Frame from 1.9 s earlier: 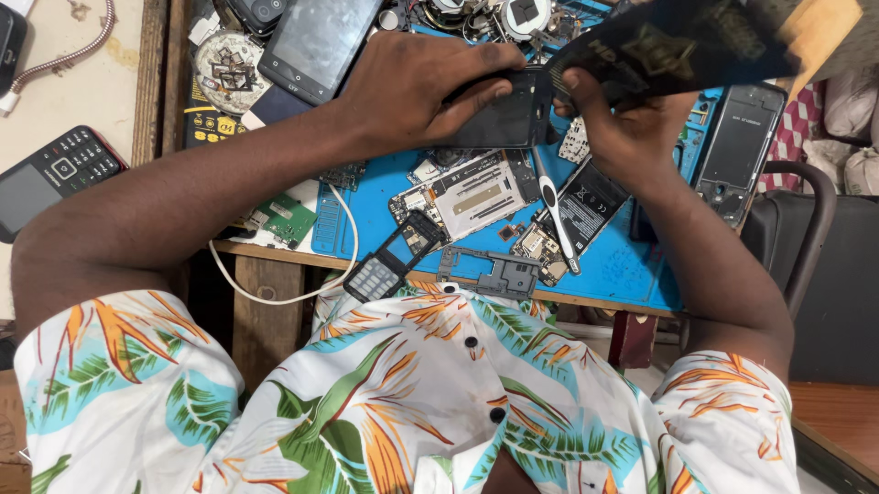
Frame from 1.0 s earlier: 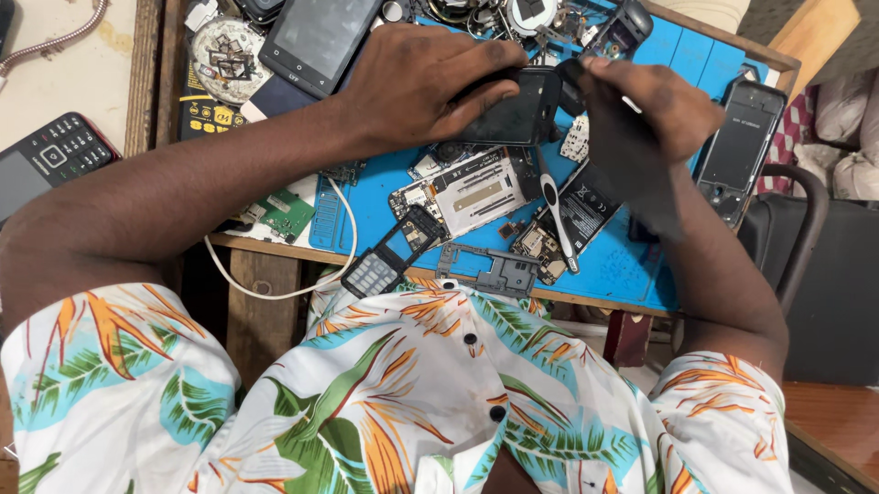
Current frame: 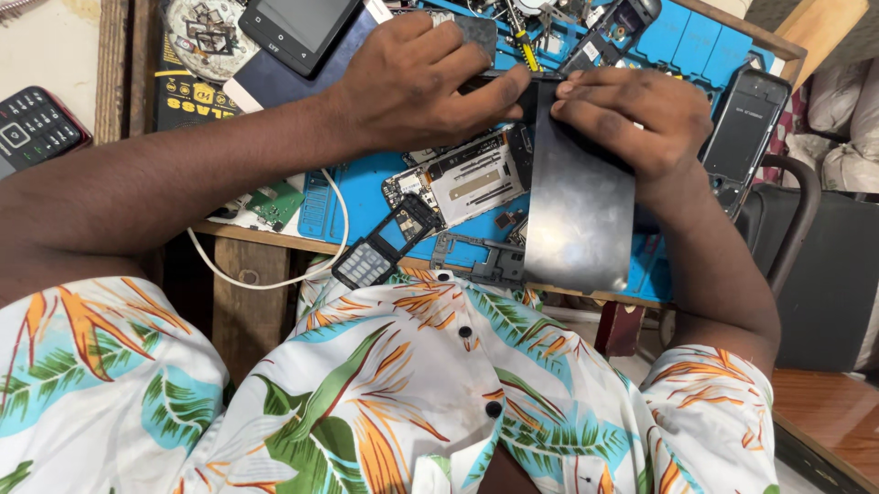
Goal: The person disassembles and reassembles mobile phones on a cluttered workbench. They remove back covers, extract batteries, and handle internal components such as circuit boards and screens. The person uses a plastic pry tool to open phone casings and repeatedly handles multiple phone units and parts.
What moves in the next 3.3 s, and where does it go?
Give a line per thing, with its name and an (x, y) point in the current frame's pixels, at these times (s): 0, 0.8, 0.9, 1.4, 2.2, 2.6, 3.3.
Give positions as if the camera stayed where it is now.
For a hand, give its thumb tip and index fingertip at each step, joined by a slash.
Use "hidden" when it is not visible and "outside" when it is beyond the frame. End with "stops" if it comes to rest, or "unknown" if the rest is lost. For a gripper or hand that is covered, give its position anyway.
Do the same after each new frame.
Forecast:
black MEIBO screen protector backing sheet: (581, 192) (572, 186) (564, 188) (583, 184) (662, 142) (677, 80) (603, 72)
left hand: (490, 97)/(506, 82) (493, 115)/(496, 75) (493, 114)/(498, 73) (491, 110)/(503, 86) (498, 108)/(508, 92) (489, 106)/(506, 83) unknown
right hand: (562, 121)/(558, 107) (551, 112)/(552, 99) (554, 119)/(552, 101) (567, 105)/(554, 90) (565, 104)/(566, 99) (566, 111)/(581, 95) (559, 97)/(573, 68)

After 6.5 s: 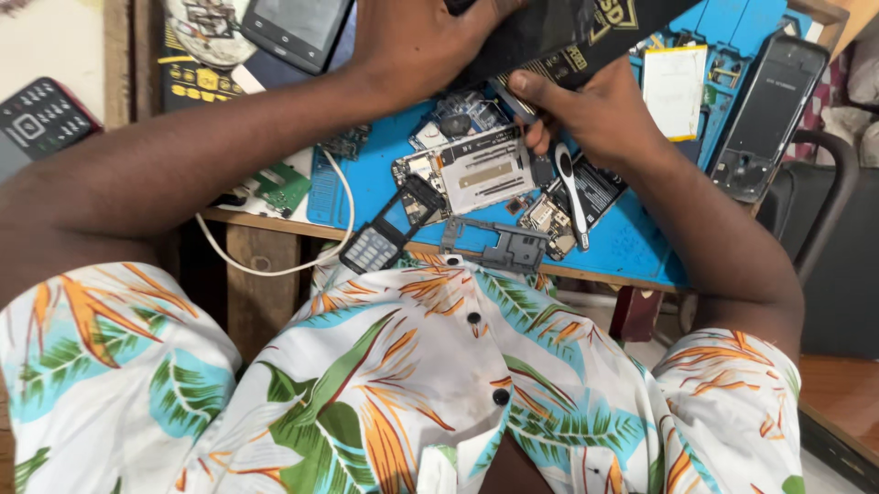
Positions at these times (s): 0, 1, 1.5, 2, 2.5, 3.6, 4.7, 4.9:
black smartphone body: hidden (496, 6) (497, 10) outside outside outside outside outside
black MEIBO screen protector backing sheet: (584, 30) outside outside outside outside outside (616, 41) (615, 42)
right hand: (518, 79)/(527, 68) (541, 54)/(531, 60) (535, 58)/(529, 62) (509, 83)/(504, 92) (500, 97)/(495, 112) (501, 86)/(492, 123) (492, 99)/(507, 173) (491, 102)/(507, 180)

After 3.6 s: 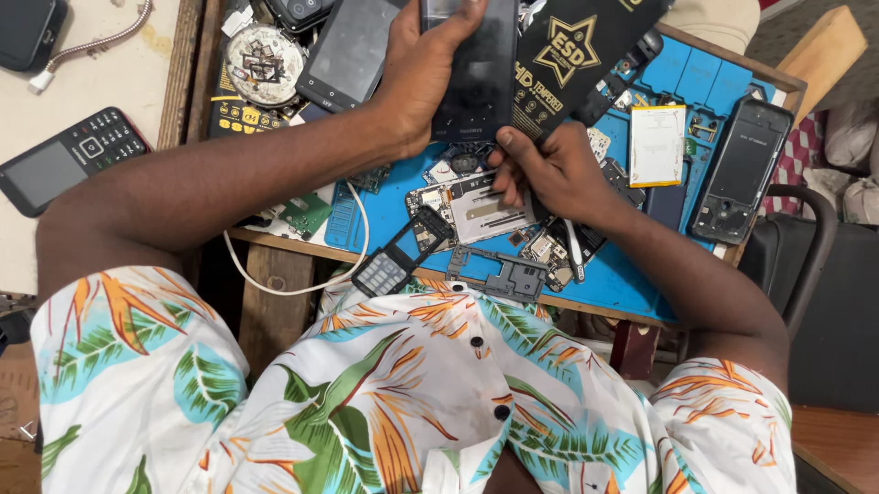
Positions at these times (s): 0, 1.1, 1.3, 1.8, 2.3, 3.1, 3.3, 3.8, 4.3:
black smartphone body: (470, 62) (493, 46) (492, 49) (471, 49) (471, 41) (467, 37) (468, 42) (473, 42) (468, 50)
black MEIBO screen protector backing sheet: (570, 52) (645, 94) (649, 95) (648, 82) (619, 110) (618, 124) (627, 118) (619, 98) (587, 96)
left hand: (476, 5)/outside (508, 9)/(547, 27) (514, 26)/(548, 42) (500, 12)/(527, 27) (501, 10)/(527, 19) (498, 6)/(524, 18) (499, 12)/(526, 22) (499, 12)/(516, 21) outside/(510, 27)
right hand: (504, 135)/(497, 166) (497, 146)/(510, 211) (496, 149)/(510, 217) (522, 136)/(513, 159) (508, 147)/(497, 177) (503, 152)/(498, 185) (504, 150)/(496, 187) (519, 141)/(502, 162) (532, 124)/(515, 160)

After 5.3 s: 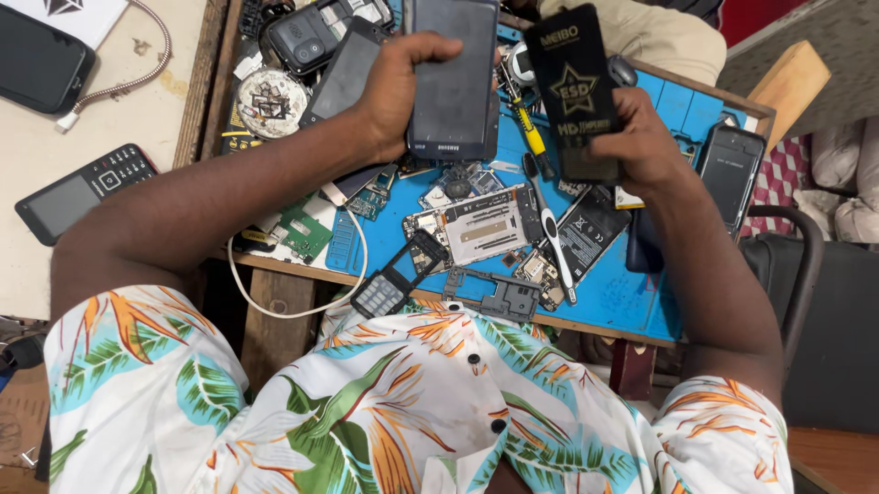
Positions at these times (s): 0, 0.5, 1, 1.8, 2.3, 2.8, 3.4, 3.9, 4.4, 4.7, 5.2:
black smartphone body: (453, 80) (473, 108) (495, 114) (451, 116) (440, 106) (436, 126) (430, 103) (451, 103) (473, 100) (468, 113) (434, 129)
phone screen panel with silver back and orange flex cable: hidden hidden hidden (551, 107) (564, 143) (555, 163) (565, 195) (618, 149) (647, 74) (614, 101) (521, 213)
left hand: (450, 45)/(493, 56) (478, 41)/(515, 68) (532, 132)/(528, 48) (432, 14)/(500, 24) (427, 14)/(469, 67) (463, 48)/(482, 58) (427, 22)/(434, 53) (454, 37)/(456, 59) (472, 70)/(471, 65) (463, 78)/(466, 79) (398, 34)/(435, 77)
right hand: (589, 150)/(574, 125) (540, 137)/(581, 70) (528, 142)/(544, 82) (597, 108)/(594, 88) (625, 144)/(625, 124) (607, 170)/(612, 135) (637, 217)/(629, 185) (677, 155)/(693, 122) (694, 71)/(701, 58) (667, 80)/(669, 68) (580, 226)/(578, 217)

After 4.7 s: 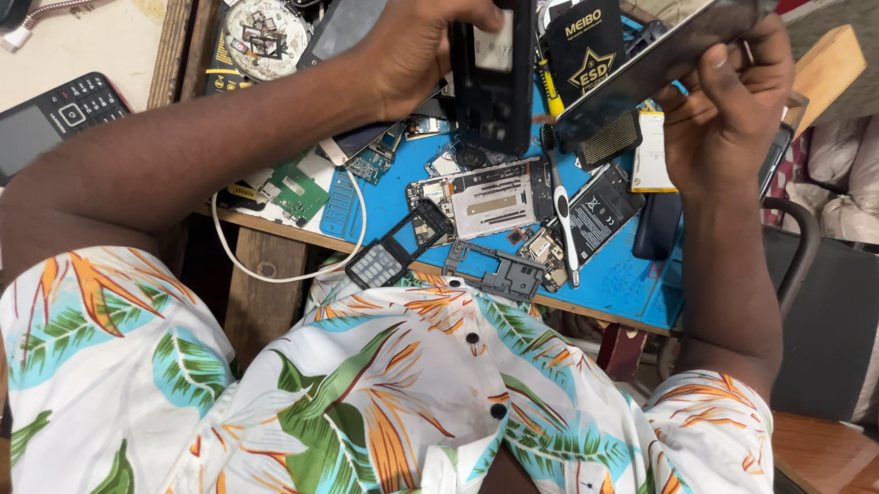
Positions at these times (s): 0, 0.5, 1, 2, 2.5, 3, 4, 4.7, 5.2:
black smartphone body: (492, 69) (450, 84) (475, 96) (472, 119) (468, 106) (464, 90) (469, 104) (456, 108) (463, 114)
phone screen panel with silver back and orange flex cable: (652, 71) (547, 192) (553, 224) (560, 208) (536, 210) (524, 203) (524, 208) (518, 210) (524, 214)
left hand: (492, 26)/(494, 28) outside/(457, 21) outside/(493, 21) (499, 56)/(491, 48) unknown
right hand: (717, 53)/(720, 39) (614, 212)/(612, 202) (600, 250)/(588, 236) (624, 217)/(614, 219) (579, 230)/(571, 224) (583, 220)/(552, 189) (582, 226)/(545, 188) (580, 233)/(541, 182) (522, 88)/(545, 14)

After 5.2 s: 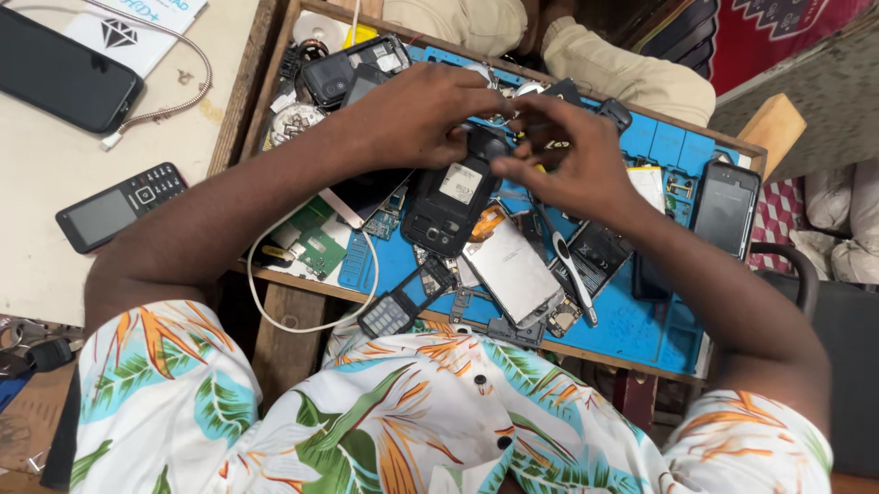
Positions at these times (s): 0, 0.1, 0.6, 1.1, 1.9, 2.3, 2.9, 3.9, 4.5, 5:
black smartphone body: (456, 192) (460, 194) (458, 199) (459, 199) (462, 203) (464, 207) (468, 213) (467, 208) (461, 203) (456, 201)
left hand: (459, 142)/(507, 110) (467, 145)/(509, 106) (467, 151)/(493, 108) (476, 158)/(490, 114) (455, 143)/(476, 139) (444, 152)/(472, 141) (463, 159)/(491, 134) (484, 156)/(527, 117) (468, 169)/(530, 124) (468, 170)/(524, 133)
right hand: (502, 169)/(514, 115) (489, 153)/(501, 120) (482, 172)/(498, 134) (482, 178)/(501, 134) (483, 186)/(500, 138) (484, 192)/(496, 141) (482, 203)/(484, 145) (486, 194)/(510, 135) (493, 193)/(513, 143) (496, 195)/(517, 153)

